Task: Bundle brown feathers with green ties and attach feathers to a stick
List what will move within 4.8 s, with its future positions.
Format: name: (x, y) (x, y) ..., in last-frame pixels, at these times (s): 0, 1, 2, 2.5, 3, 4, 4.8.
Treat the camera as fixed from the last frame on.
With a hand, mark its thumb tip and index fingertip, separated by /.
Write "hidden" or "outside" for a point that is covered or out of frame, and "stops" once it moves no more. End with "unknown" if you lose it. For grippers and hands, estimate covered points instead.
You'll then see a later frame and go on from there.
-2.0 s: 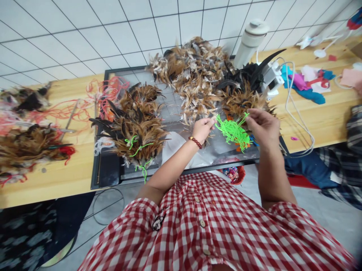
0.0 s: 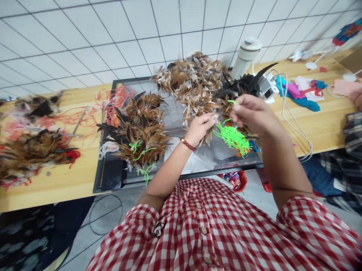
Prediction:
green tie: (231, 102) (193, 125) (187, 119) (191, 120) (190, 122) stops
small brown feather bundle: (208, 133) hidden (188, 126) (191, 128) (191, 130) stops
right hand: (232, 104)/(237, 108) (193, 124)/(197, 125) (192, 118)/(195, 119) (193, 117)/(190, 117) (194, 120)/(191, 124) (194, 123)/(193, 124) (191, 125)/(192, 129)

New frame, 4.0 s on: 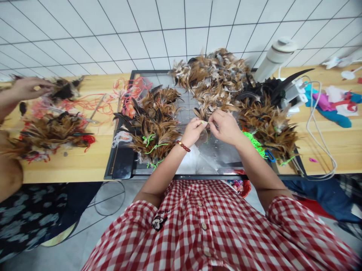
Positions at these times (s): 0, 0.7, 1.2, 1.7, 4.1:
small brown feather bundle: (205, 132) (205, 132) (205, 132) (206, 131) (232, 137)
left hand: (208, 121)/(207, 128) (205, 121)/(207, 122) (204, 120)/(206, 122) (207, 119)/(205, 128) (242, 150)/(237, 155)
right hand: (210, 124)/(209, 124) (208, 125)/(209, 130) (208, 121)/(209, 123) (209, 134)/(210, 131) unknown

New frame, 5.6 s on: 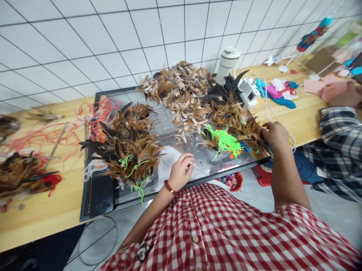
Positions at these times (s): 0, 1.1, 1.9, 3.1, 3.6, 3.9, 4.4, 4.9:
long thin wooden stick: hidden (261, 72) (170, 140) (161, 137) (168, 143) (172, 147) (173, 138) (172, 139)
tangled pink string: (99, 113) (99, 113) (99, 113) (99, 113) (99, 113) (99, 113) (99, 113) (112, 110)
left hand: (194, 164)/(196, 162) (191, 132)/(193, 134) (149, 83)/(149, 84) (134, 87)/(137, 87) unknown
right hand: (262, 131)/(259, 132) (272, 148)/(266, 141) (176, 157)/(177, 152) (234, 106)/(239, 110) (222, 114)/(222, 114) (190, 160)/(190, 159) (183, 177)/(181, 172) (186, 173)/(182, 169)

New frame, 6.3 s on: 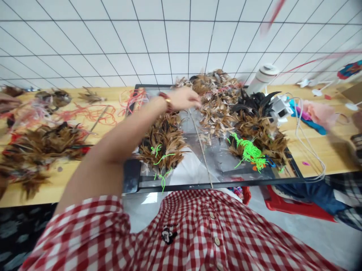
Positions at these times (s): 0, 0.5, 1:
tangled pink string: (135, 102) (105, 85) (157, 88)
left hand: (174, 89)/(164, 87) (93, 32)/(90, 38) (151, 59)/(158, 49)

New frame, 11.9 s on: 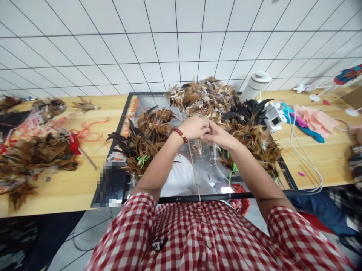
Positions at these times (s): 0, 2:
long thin wooden stick: (191, 157) (190, 142)
left hand: (208, 130)/(205, 134) (187, 87)/(188, 87)

